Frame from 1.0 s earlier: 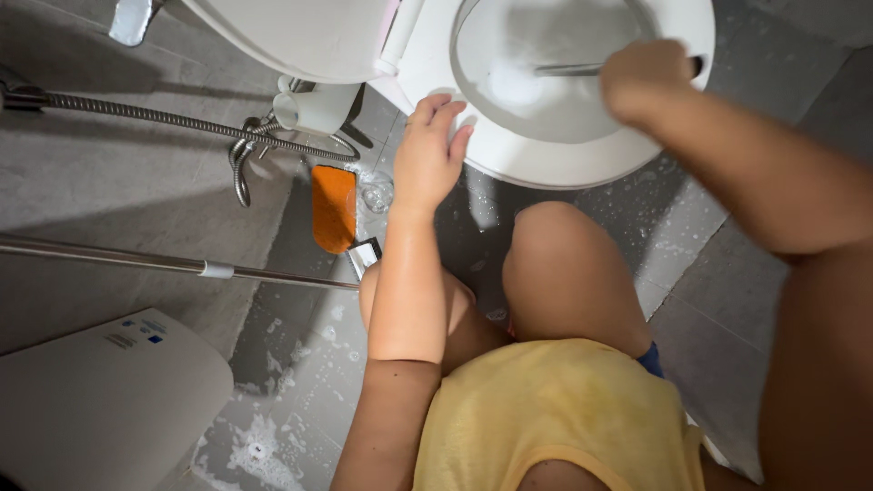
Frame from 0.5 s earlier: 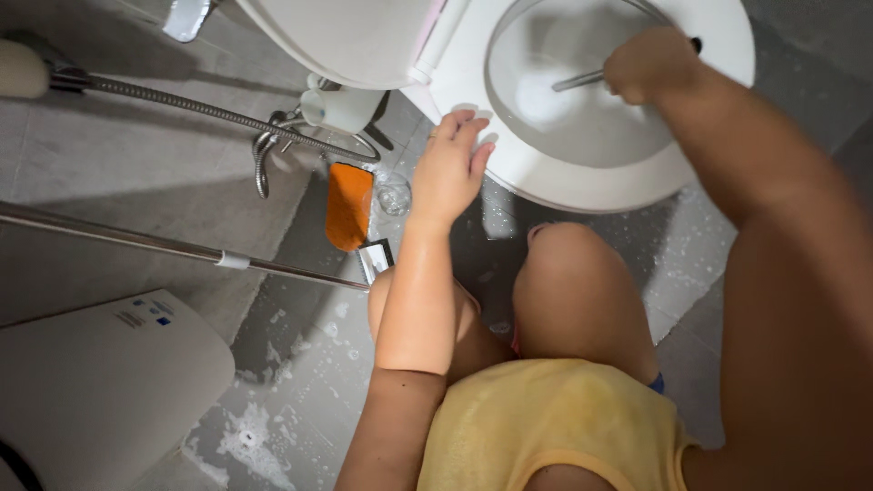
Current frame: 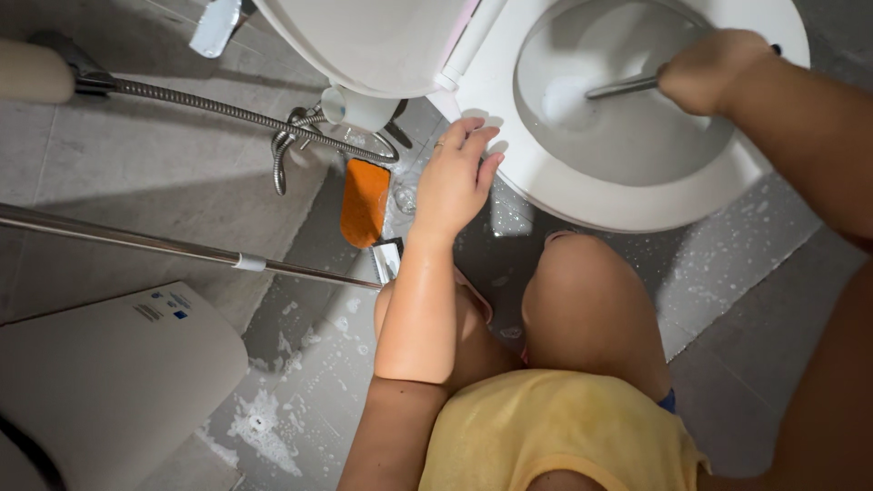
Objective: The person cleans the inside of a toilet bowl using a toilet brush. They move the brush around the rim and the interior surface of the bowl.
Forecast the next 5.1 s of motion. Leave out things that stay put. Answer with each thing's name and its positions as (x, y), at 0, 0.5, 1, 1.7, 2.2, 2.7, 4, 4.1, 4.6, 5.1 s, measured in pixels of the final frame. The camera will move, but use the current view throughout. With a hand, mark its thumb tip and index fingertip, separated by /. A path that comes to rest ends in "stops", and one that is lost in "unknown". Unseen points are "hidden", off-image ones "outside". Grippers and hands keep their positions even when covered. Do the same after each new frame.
toilet brush with metal handle: (655, 80) (632, 127) (656, 105) (637, 113) (637, 130) (637, 135) (599, 53) (627, 66) (634, 51) (664, 56)
right hand: (675, 73)/(684, 88) (660, 138)/(663, 143) (686, 126)/(672, 118) (667, 126)/(669, 120) (665, 144)/(659, 145) (660, 144)/(649, 136) (626, 52)/(630, 55) (643, 80)/(646, 84) (656, 55)/(658, 57) (683, 60)/(693, 71)

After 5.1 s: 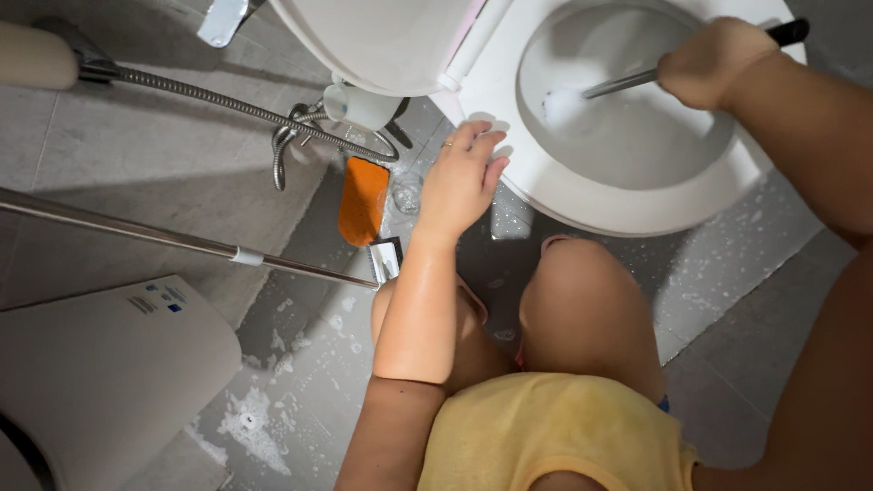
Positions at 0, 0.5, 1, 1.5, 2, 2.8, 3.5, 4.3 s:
toilet brush with metal handle: (668, 71) (654, 107) (642, 108) (647, 115) (639, 113) (634, 143) (662, 126) (684, 123)
left hand: (503, 162)/(501, 136) (502, 171)/(500, 146) (500, 169)/(497, 144) (502, 171)/(499, 146) (507, 174)/(506, 147) (505, 167)/(502, 140) (504, 164)/(502, 140) (561, 131)/(568, 97)
right hand: (687, 76)/(695, 88) (659, 115)/(658, 113) (668, 97)/(681, 106) (669, 131)/(667, 119) (652, 130)/(653, 130) (651, 151)/(647, 147) (697, 157)/(679, 121) (764, 158)/(715, 120)

